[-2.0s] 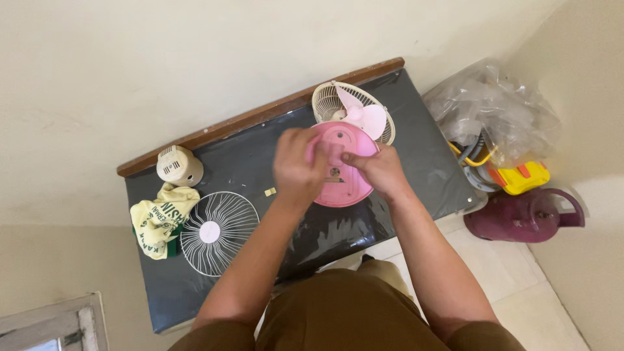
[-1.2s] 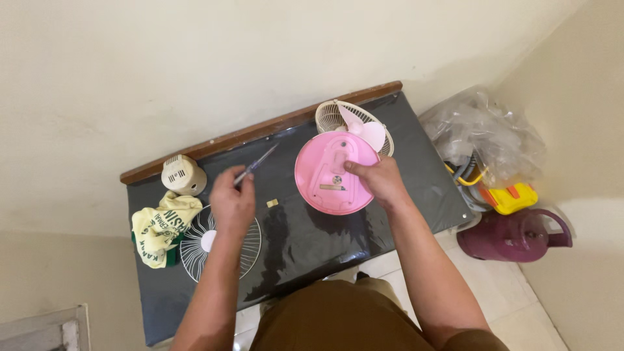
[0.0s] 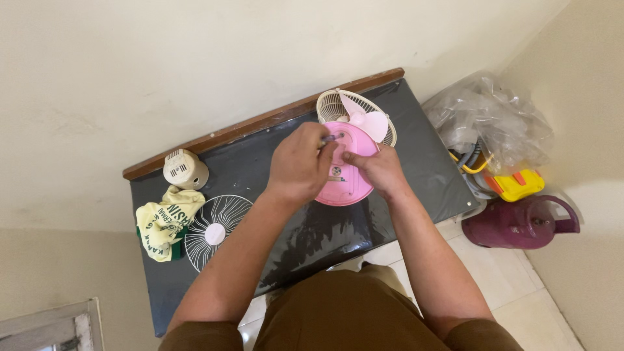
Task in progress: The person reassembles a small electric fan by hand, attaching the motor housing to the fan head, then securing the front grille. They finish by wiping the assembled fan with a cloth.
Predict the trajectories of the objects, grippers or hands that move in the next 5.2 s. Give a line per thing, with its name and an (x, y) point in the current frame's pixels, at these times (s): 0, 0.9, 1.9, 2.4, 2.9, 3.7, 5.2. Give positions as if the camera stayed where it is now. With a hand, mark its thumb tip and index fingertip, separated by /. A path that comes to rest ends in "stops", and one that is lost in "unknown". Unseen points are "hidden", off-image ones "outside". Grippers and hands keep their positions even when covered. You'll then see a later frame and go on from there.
left hand: (334, 142)/(326, 134) (327, 149)/(320, 139) (338, 158)/(338, 147) (338, 158)/(332, 133) (331, 148)/(314, 139) (333, 167)/(332, 148) (322, 148)/(312, 162)

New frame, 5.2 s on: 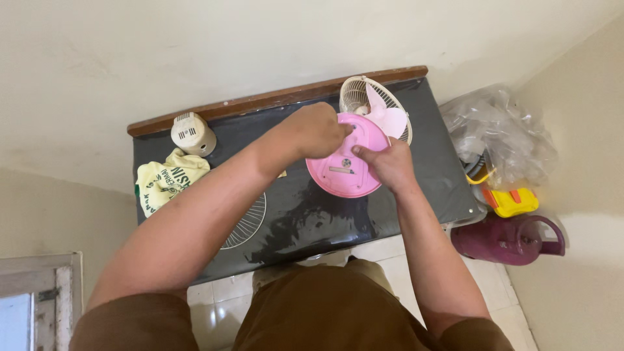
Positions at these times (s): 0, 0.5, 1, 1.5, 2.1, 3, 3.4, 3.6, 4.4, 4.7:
purple-handled screwdriver: (350, 128) (351, 128) (350, 129) (322, 126) (296, 184) (286, 192) hidden hidden hidden hidden
left hand: (345, 131)/(331, 144) (327, 149)/(325, 143) (327, 145)/(325, 144) (317, 137)/(309, 131) (293, 195)/(287, 189) (281, 164)/(280, 162) (314, 177)/(314, 170) (317, 176)/(316, 170) (317, 173)/(309, 167) (308, 174)/(300, 165)

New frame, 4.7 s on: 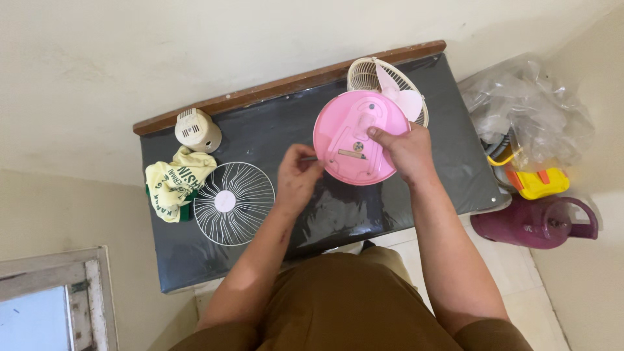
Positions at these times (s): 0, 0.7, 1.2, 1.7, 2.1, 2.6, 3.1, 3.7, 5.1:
purple-handled screwdriver: hidden (283, 154) (301, 172) (303, 172) (302, 171) (282, 162) (309, 176) (339, 191) (331, 193)
left hand: (322, 165)/(314, 156) (279, 170)/(272, 168) (293, 176)/(287, 172) (294, 175)/(289, 172) (294, 174)/(289, 172) (262, 158)/(259, 158) (344, 163)/(339, 150) (343, 156)/(344, 154) (341, 155)/(342, 149)
right hand: (370, 131)/(376, 119) (371, 132)/(377, 119) (371, 130)/(377, 116) (370, 129)/(376, 116) (371, 129)/(376, 114) (370, 130)/(377, 117) (376, 128)/(380, 116) (414, 111)/(389, 110) (371, 148)/(373, 141)

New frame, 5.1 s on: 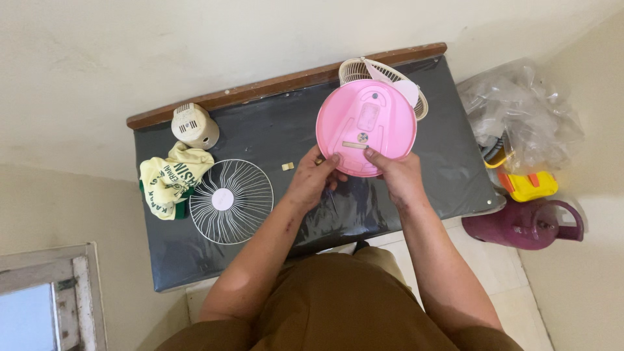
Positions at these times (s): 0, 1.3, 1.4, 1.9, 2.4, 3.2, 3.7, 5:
purple-handled screwdriver: (330, 196) (284, 177) (283, 177) (281, 182) (281, 172) (285, 177) (282, 176) (289, 148)
left hand: (339, 157)/(340, 151) (338, 160)/(333, 159) (338, 158)/(331, 158) (337, 164)/(331, 161) (335, 161)/(335, 152) (340, 159)/(338, 152) (340, 159)/(332, 153) (304, 145)/(303, 141)

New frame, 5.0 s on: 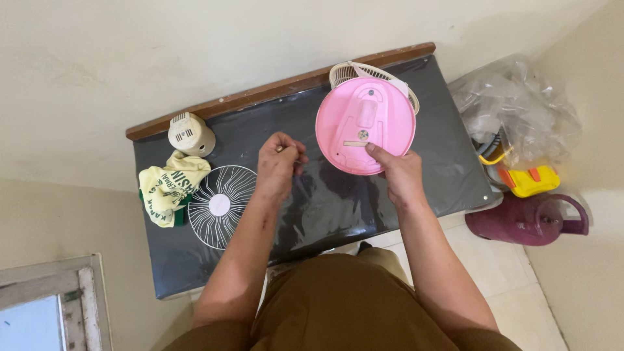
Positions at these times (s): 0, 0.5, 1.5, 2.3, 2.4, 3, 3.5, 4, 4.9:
purple-handled screwdriver: (284, 151) hidden hidden hidden (294, 175) (289, 186) stops
left hand: (298, 147)/(297, 144) (341, 148)/(342, 152) (341, 151)/(342, 148) (313, 166)/(309, 158) (308, 165)/(308, 157) (297, 171)/(298, 164) (327, 157)/(329, 153) (339, 156)/(343, 150) (339, 158)/(338, 155)

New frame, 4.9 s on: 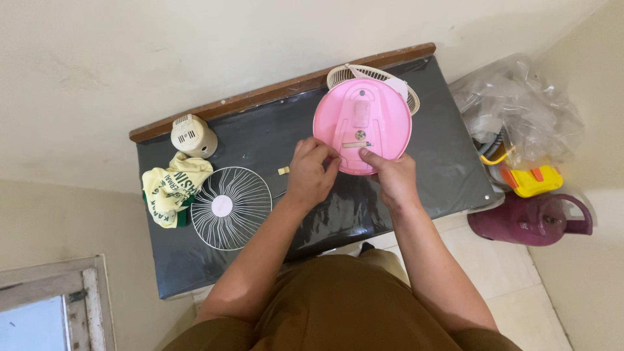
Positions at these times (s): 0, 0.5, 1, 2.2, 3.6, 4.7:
purple-handled screwdriver: (280, 196) (280, 196) (280, 196) (272, 152) (307, 162) (302, 170)
left hand: (337, 160)/(336, 157) (337, 157)/(335, 154) (284, 166)/(282, 164) (284, 154)/(272, 138) (320, 162)/(311, 151) (304, 167)/(304, 153)

